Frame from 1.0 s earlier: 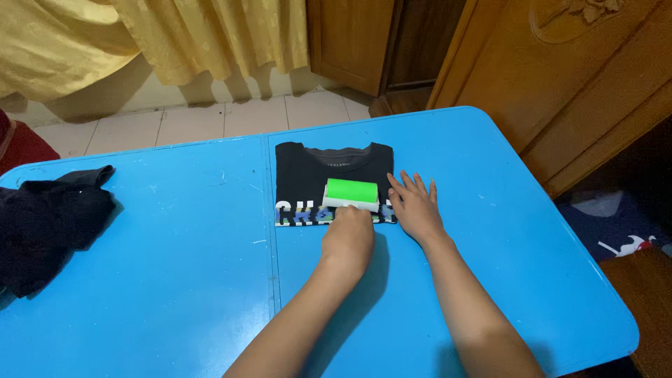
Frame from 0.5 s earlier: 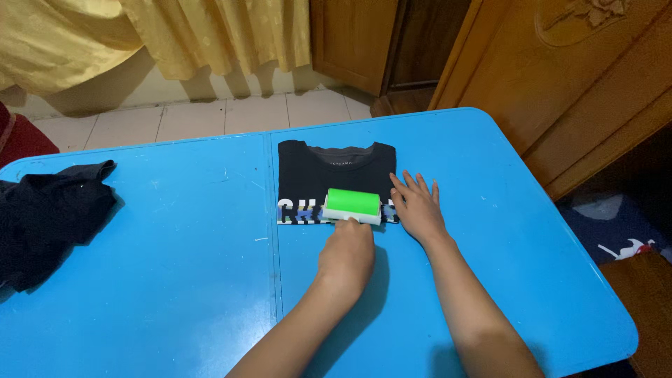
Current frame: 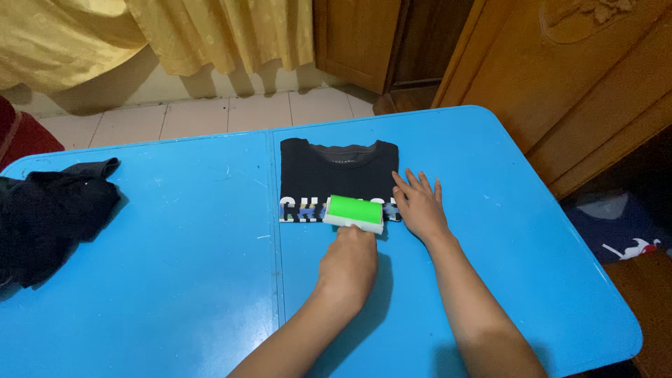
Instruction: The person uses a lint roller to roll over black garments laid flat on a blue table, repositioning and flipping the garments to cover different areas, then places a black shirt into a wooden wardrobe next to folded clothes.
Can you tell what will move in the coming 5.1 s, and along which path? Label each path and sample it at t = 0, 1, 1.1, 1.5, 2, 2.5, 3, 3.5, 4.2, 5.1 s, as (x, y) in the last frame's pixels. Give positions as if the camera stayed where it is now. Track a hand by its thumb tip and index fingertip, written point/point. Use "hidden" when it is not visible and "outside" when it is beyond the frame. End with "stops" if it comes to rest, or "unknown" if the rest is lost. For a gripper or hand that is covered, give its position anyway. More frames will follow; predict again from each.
green and white lint roller: (354, 214) (384, 212) (383, 215) (385, 189) (384, 169) (384, 162) (383, 155) (383, 156) (382, 182) (383, 199)
left hand: (359, 251)/(355, 251) (377, 246)/(373, 230) (378, 248)/(373, 233) (383, 222)/(376, 205) (387, 200)/(378, 190) (390, 191)/(383, 186) (385, 180)/(376, 168) (383, 183)/(376, 172) (388, 214)/(383, 212) (384, 230)/(376, 220)
right hand: (396, 190)/(395, 174) (425, 182)/(431, 168) (423, 184)/(427, 170) stops

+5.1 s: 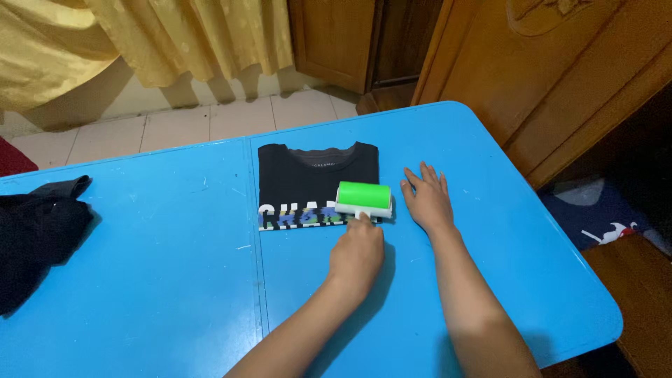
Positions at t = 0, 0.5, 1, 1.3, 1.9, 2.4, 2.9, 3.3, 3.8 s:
green and white lint roller: (363, 201) (364, 210) (363, 211) (363, 214) (255, 173) (204, 185) stops
folded black printed T-shirt: (319, 187) (319, 187) (319, 187) (319, 187) (319, 187) (319, 187) (319, 187) (320, 187) (353, 196)
left hand: (367, 232)/(358, 222) (363, 249)/(358, 223) (360, 251)/(356, 225) (359, 254)/(355, 229) (260, 207)/(247, 180) (216, 213)/(196, 197) (225, 212)/(199, 193) (277, 204)/(258, 196) (318, 217)/(298, 213)
right hand: (403, 183)/(406, 169) (403, 182)/(406, 168) (403, 182)/(406, 168) (403, 182)/(406, 169) (360, 196)/(361, 175) (345, 209)/(348, 187) (347, 207)/(355, 185) (365, 198)/(387, 178) (399, 207)/(413, 183)

